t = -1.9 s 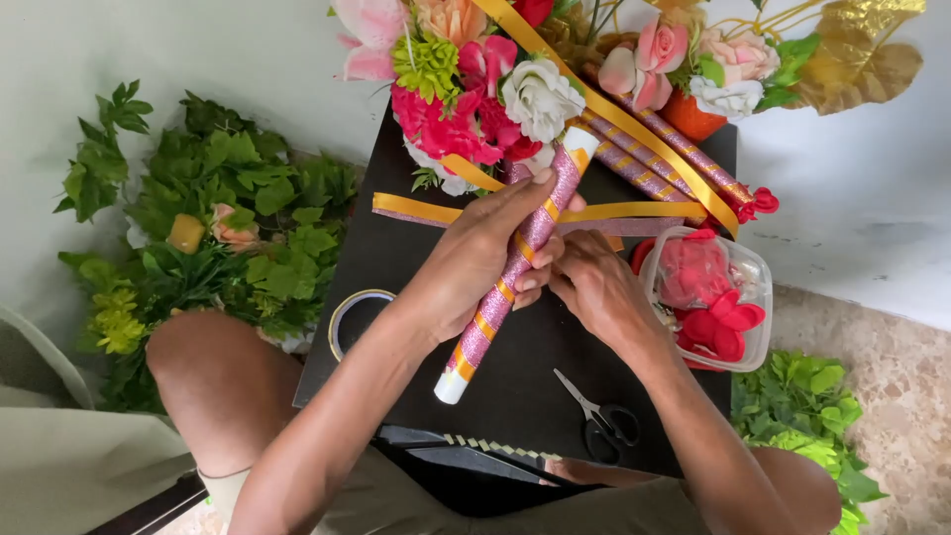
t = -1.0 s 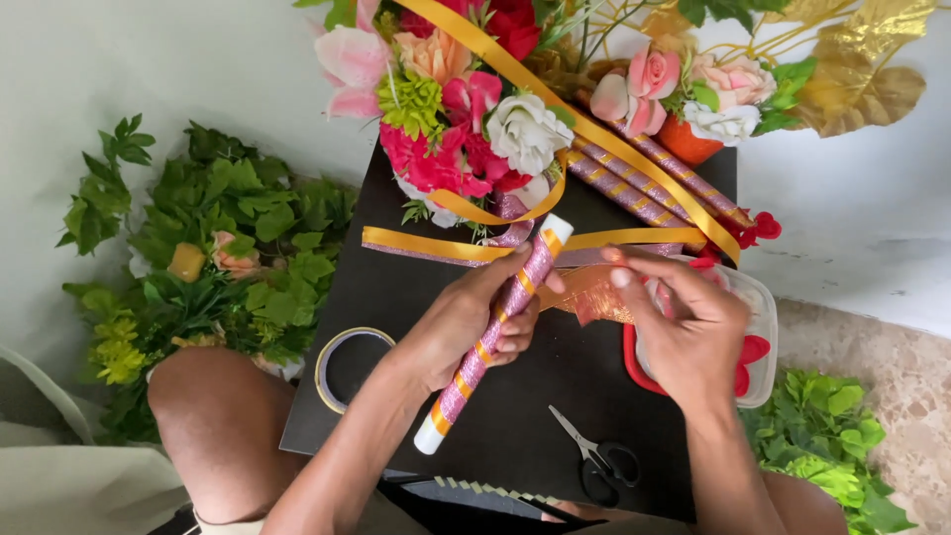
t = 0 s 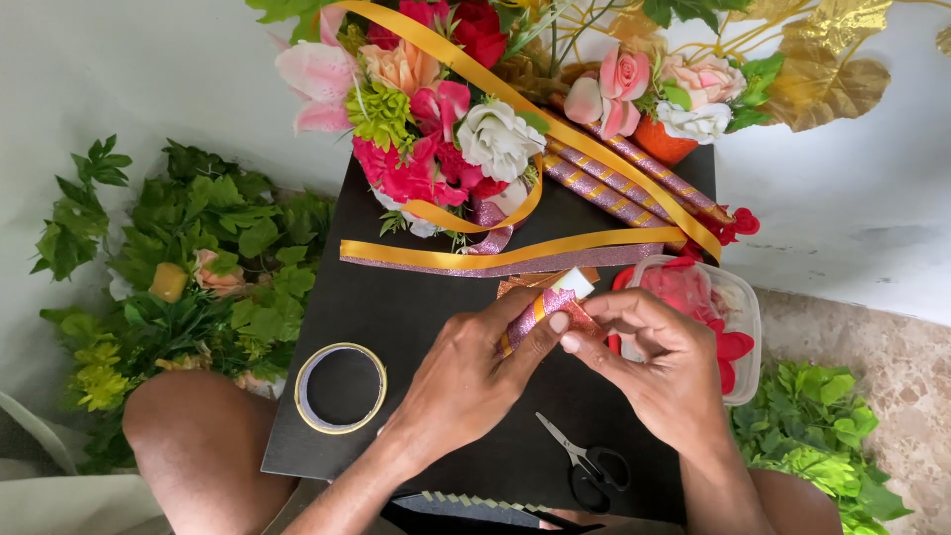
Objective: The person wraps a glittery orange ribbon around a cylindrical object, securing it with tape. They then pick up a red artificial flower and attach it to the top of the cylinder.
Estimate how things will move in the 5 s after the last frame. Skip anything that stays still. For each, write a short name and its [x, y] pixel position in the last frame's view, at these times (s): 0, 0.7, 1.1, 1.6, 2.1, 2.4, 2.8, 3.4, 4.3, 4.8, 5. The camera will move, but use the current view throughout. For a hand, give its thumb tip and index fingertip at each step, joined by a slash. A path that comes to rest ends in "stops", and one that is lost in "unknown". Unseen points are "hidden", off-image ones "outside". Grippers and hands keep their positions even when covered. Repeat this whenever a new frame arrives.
pink glitter tube with yellow spiral stripes: [483, 357] [471, 356] [466, 351] [457, 353] [448, 353] [448, 354] [441, 356] [437, 355] [406, 367] [412, 380] [414, 380]
glittery orange ribbon strip: [582, 317] [581, 334] [577, 336] [573, 347] [568, 348] [568, 351] [564, 353] [561, 355] [540, 365] [548, 386] [549, 386]
left hand: [564, 320]/[565, 318] [553, 325]/[552, 298] [553, 325]/[562, 292] [562, 339]/[565, 307] [551, 332]/[546, 332] [553, 332]/[529, 347] [551, 337]/[523, 355] [547, 340]/[533, 343] [520, 364]/[504, 351] [531, 375]/[469, 403] [533, 376]/[465, 402]
right hand: [569, 343]/[582, 314] [587, 320]/[593, 312] [579, 320]/[589, 300] [576, 328]/[582, 310] [574, 333]/[577, 320] [575, 332]/[580, 319] [572, 335]/[577, 328] [571, 338]/[575, 333] [553, 531]/[548, 529] [543, 511]/[535, 520] [545, 510]/[537, 523]

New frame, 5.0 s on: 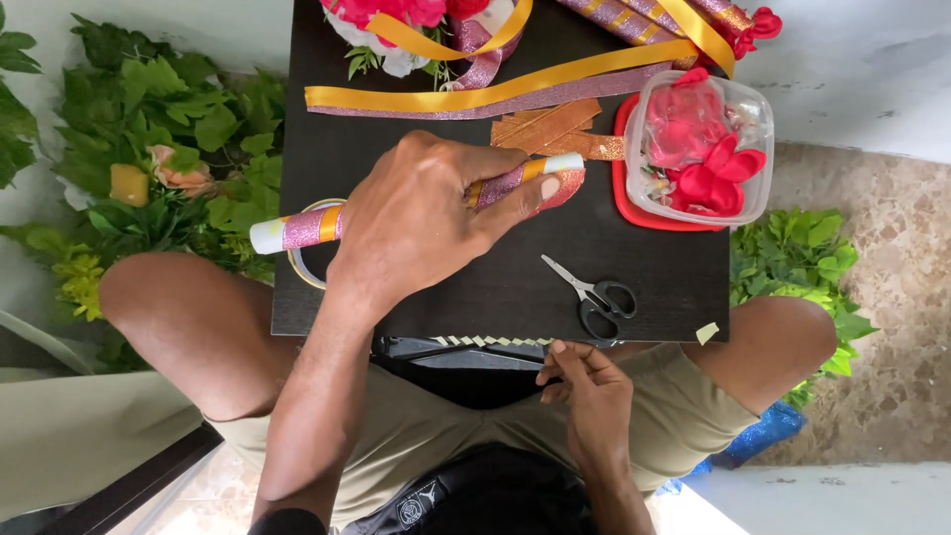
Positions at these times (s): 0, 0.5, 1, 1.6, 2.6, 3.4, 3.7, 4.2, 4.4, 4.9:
pink glitter tube with yellow spiral stripes: [418, 201] [417, 205] [421, 214] [415, 207] [420, 204] [434, 204] [433, 208] [453, 201] [468, 192] [516, 216]
glittery orange ribbon strip: [565, 189] [570, 201] [572, 220] [563, 210] [566, 194] [580, 185] [576, 189] [583, 171] [589, 133] [596, 127]
small pale piece of tape: [553, 342] [583, 335] [586, 203] [566, 196] [572, 179] hidden hidden hidden hidden hidden
left hand: [547, 181]/[475, 218] [557, 196]/[518, 211] [556, 214]/[525, 232] [564, 202]/[514, 231] [554, 190]/[530, 188] [562, 189]/[530, 186] [559, 195]/[533, 185] [571, 160]/[530, 200] [563, 128]/[541, 179] [562, 90]/[579, 186]
right hand: [557, 343]/[550, 355] [587, 339]/[583, 335] [598, 212]/[593, 201] [579, 201]/[577, 190] [576, 187]/[553, 171] [580, 183]/[554, 172] [572, 190]/[556, 185] [588, 175]/[553, 144] [589, 157]/[594, 184] [596, 148]/[604, 176]

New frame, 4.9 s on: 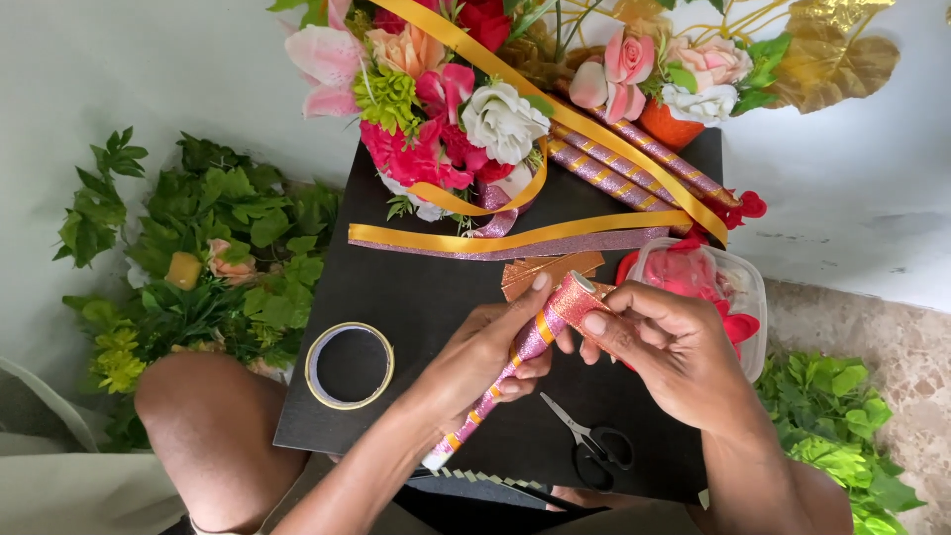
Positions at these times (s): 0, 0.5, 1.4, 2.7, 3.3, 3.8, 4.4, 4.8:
pink glitter tube with yellow spiral stripes: [504, 374] [521, 387] [525, 399] [530, 385] [520, 379] [524, 386] [525, 393] [531, 400]
left hand: [550, 275]/[564, 352] [564, 286]/[557, 359] [566, 294]/[553, 370] [579, 313]/[569, 373] [566, 295]/[550, 362] [568, 293]/[553, 361] [566, 293]/[556, 368] [567, 293]/[558, 372]
right hand: [580, 322]/[587, 347] [600, 317]/[608, 345] [595, 321]/[595, 338] [594, 320]/[581, 307] [601, 319]/[612, 344] [597, 315]/[598, 332] [592, 317]/[589, 307] [592, 321]/[573, 296]

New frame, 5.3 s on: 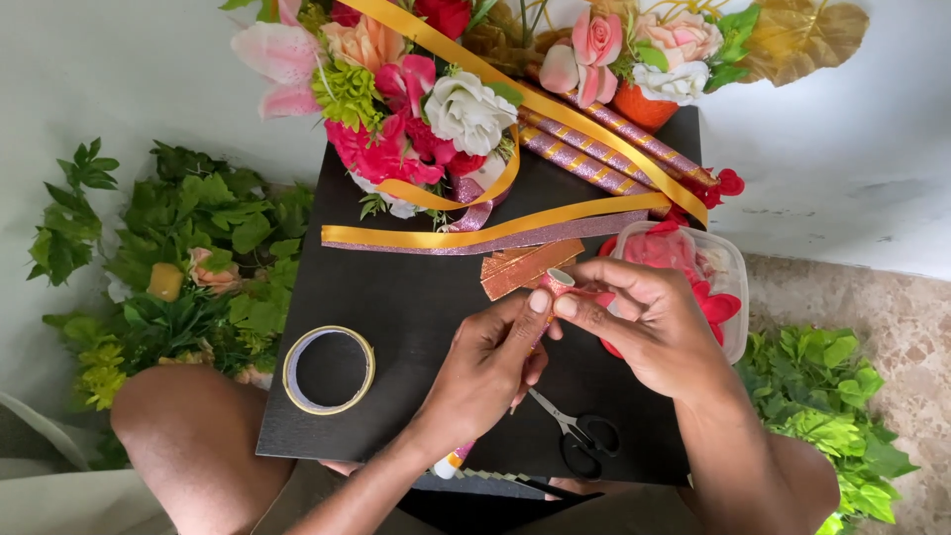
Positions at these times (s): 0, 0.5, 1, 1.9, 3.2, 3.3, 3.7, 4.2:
pink glitter tube with yellow spiral stripes: [502, 373] [493, 374] [488, 376] [490, 391] stops
glittery orange ribbon strip: [556, 291] [555, 291] [549, 290] [547, 292] [564, 313] [563, 313] [550, 299] [549, 297]
left hand: [542, 298]/[553, 348] [537, 293]/[537, 351] [526, 274]/[519, 340] [529, 276]/[539, 345] [546, 299]/[531, 362] [544, 297]/[530, 362] [529, 277]/[534, 352] [531, 275]/[531, 351]
right hand: [560, 309]/[547, 291] [556, 312]/[553, 304] [565, 300]/[575, 321] [559, 298]/[563, 317] [553, 311]/[544, 307] [554, 314]/[544, 305] [560, 310]/[565, 328] [558, 307]/[565, 325]

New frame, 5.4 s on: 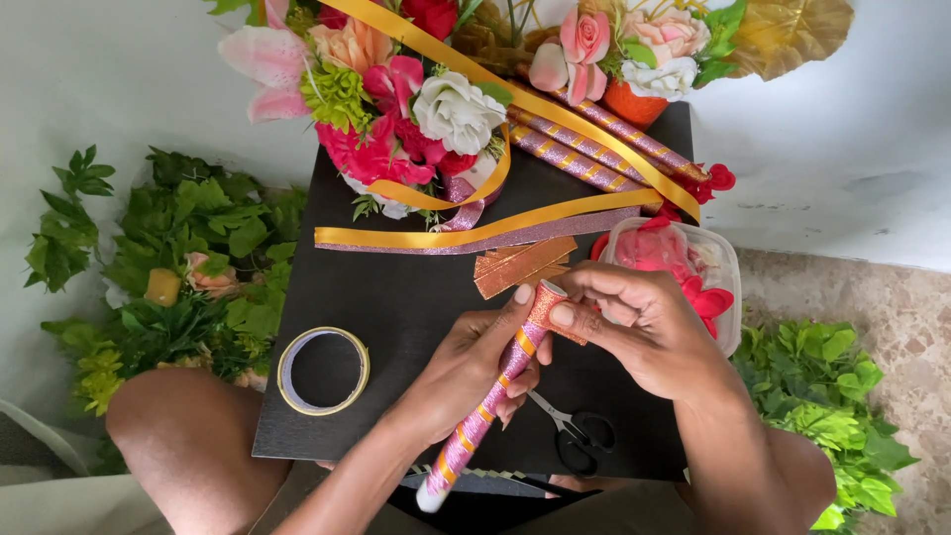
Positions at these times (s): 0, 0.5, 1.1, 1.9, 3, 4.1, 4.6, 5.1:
glittery orange ribbon strip: [553, 309] [550, 311] [538, 296] [540, 300] [550, 303] [542, 297] [543, 299] [545, 310]
left hand: [532, 289]/[540, 367] [537, 295]/[522, 362] [518, 276]/[524, 351] [518, 277]/[521, 355] [535, 298]/[530, 371] [523, 279]/[524, 360] [524, 280]/[524, 364] [528, 292]/[515, 373]
right hand: [552, 319]/[529, 309] [543, 315]/[528, 311] [547, 306]/[552, 323] [546, 304]/[550, 323] [552, 315]/[542, 314] [552, 308]/[552, 320] [552, 312]/[554, 323] [553, 322]/[537, 273]

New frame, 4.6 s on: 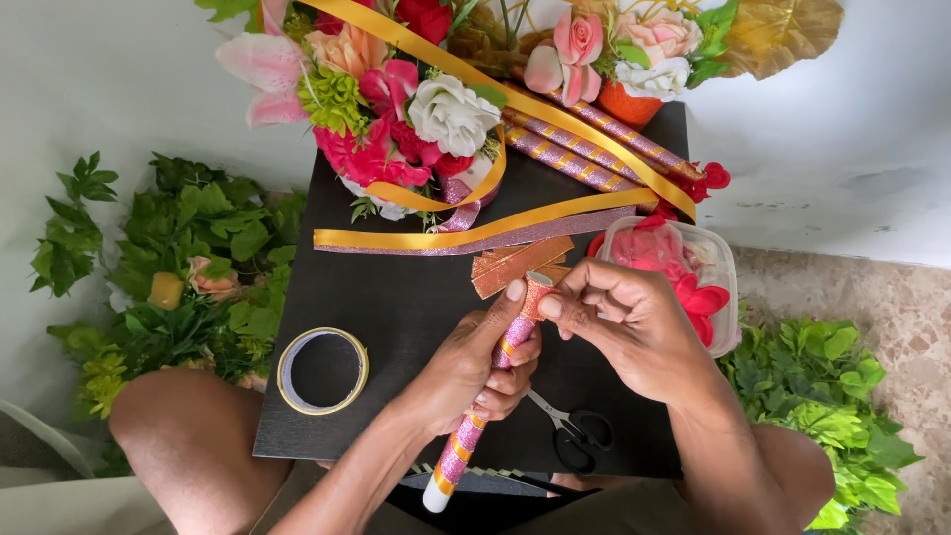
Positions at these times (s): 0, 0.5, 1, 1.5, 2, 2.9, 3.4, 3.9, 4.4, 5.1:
pink glitter tube with yellow spiral stripes: [487, 391] [483, 406] [496, 396] [492, 405] [484, 415] [489, 417] [495, 410] [496, 413] [499, 412] [501, 434]
glittery orange ribbon strip: [536, 296] [538, 307] [556, 303] [566, 315] [552, 327] [561, 324] [564, 316] [567, 315] [569, 314] [583, 327]
small pale piece of tape: hidden hidden hidden hidden [529, 476] [541, 457] [575, 334] hidden hidden hidden
left hand: [518, 277]/[518, 360] [521, 289]/[510, 369] [537, 305]/[551, 362] [551, 322]/[553, 373] [533, 340]/[535, 389] [546, 339]/[540, 388] [557, 325]/[558, 375] [565, 328]/[567, 377] [566, 330]/[564, 380] [569, 336]/[572, 390]
right hand: [545, 309]/[548, 320] [546, 318]/[530, 270] [559, 320]/[548, 289] [578, 330]/[577, 299] [531, 498]/[528, 493] [543, 470]/[542, 470] [578, 347]/[574, 345] [575, 337]/[569, 341] [578, 334]/[575, 340] [581, 341]/[572, 326]

